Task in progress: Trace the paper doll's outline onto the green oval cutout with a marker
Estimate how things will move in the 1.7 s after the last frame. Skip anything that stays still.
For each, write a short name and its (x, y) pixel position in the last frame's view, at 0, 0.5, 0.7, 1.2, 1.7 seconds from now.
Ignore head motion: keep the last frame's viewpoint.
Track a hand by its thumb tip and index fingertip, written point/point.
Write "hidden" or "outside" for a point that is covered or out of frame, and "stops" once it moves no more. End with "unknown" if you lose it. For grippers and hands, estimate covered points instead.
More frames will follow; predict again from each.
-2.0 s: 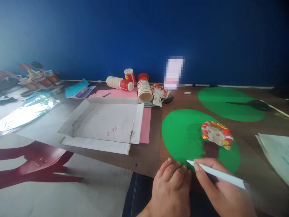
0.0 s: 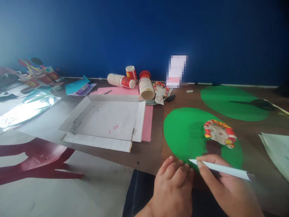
white marker: (221, 169) (221, 169) (221, 170) (223, 171) (247, 185)
right hand: (200, 160)/(198, 164) (200, 160)/(198, 163) (201, 160)/(199, 164) (202, 160)/(200, 164) (213, 166)/(212, 165)

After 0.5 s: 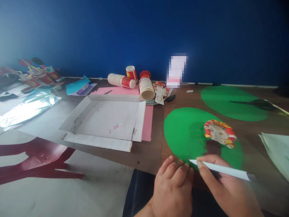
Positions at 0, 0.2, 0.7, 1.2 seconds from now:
white marker: (221, 169) (221, 169) (222, 171) (247, 185)
right hand: (200, 160)/(198, 163) (201, 160)/(199, 164) (202, 160)/(200, 164) (213, 166)/(212, 165)

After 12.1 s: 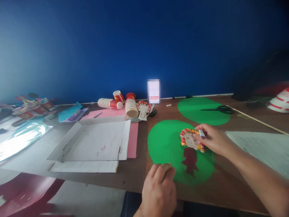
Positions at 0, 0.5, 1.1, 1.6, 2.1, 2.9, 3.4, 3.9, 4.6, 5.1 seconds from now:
white marker: (201, 133) (201, 130) (192, 132) (190, 133) (191, 134) (191, 135) (193, 135) (209, 135) (194, 150) (197, 150)
paper doll with dark red body: (191, 148) (186, 149) (179, 150) (177, 150) (177, 150) (177, 151) (178, 151) (177, 150) (176, 148) (176, 148)
left hand: (167, 176)/(177, 169) (165, 177)/(176, 170) (170, 179)/(178, 169) (175, 179)/(181, 167) (181, 176)/(179, 165) (177, 174)/(180, 165) stops
right hand: (194, 133)/(195, 131) (187, 133)/(189, 131) (181, 134)/(181, 133) (179, 135)/(180, 134) (179, 135)/(180, 134) (179, 135)/(180, 134) (179, 136)/(181, 135) (188, 130)/(185, 126) (179, 150)/(176, 149) (180, 148)/(174, 147)

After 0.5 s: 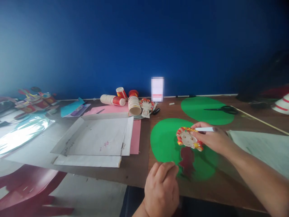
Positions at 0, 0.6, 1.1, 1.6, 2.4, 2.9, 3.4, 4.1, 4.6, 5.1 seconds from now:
white marker: (205, 129) (195, 131) (194, 132) (194, 132) (195, 133) (196, 134) (214, 134) (198, 148) (201, 148) (212, 145)
paper doll with dark red body: (188, 148) (181, 148) stops
left hand: (169, 174)/(180, 167) (173, 176)/(182, 166) (178, 176)/(184, 164) (184, 173)/(183, 162) (181, 171)/(183, 162) (181, 171)/(183, 162) (179, 169)/(183, 162) (179, 170)/(183, 162) stops
right hand: (191, 132)/(192, 130) (184, 133)/(184, 131) (183, 133)/(183, 132) (182, 133)/(183, 132) (182, 134)/(183, 132) (182, 134)/(184, 133) (193, 129)/(189, 124) (183, 147)/(180, 146) (183, 146)/(178, 144) (186, 140)/(188, 139)

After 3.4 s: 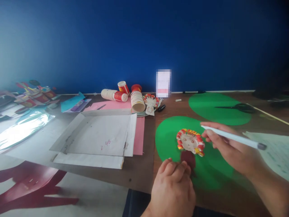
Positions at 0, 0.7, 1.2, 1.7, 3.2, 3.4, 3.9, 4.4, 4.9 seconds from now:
white marker: (233, 137) (212, 153) (218, 154) (230, 151) (206, 147) stops
right hand: (206, 130)/(200, 124) (193, 150)/(189, 149) (194, 149)/(188, 147) (197, 142)/(199, 140) (190, 149)/(190, 150) (190, 149)/(188, 150) (190, 148)/(188, 150) (192, 148)/(189, 149) (192, 147)/(190, 150)

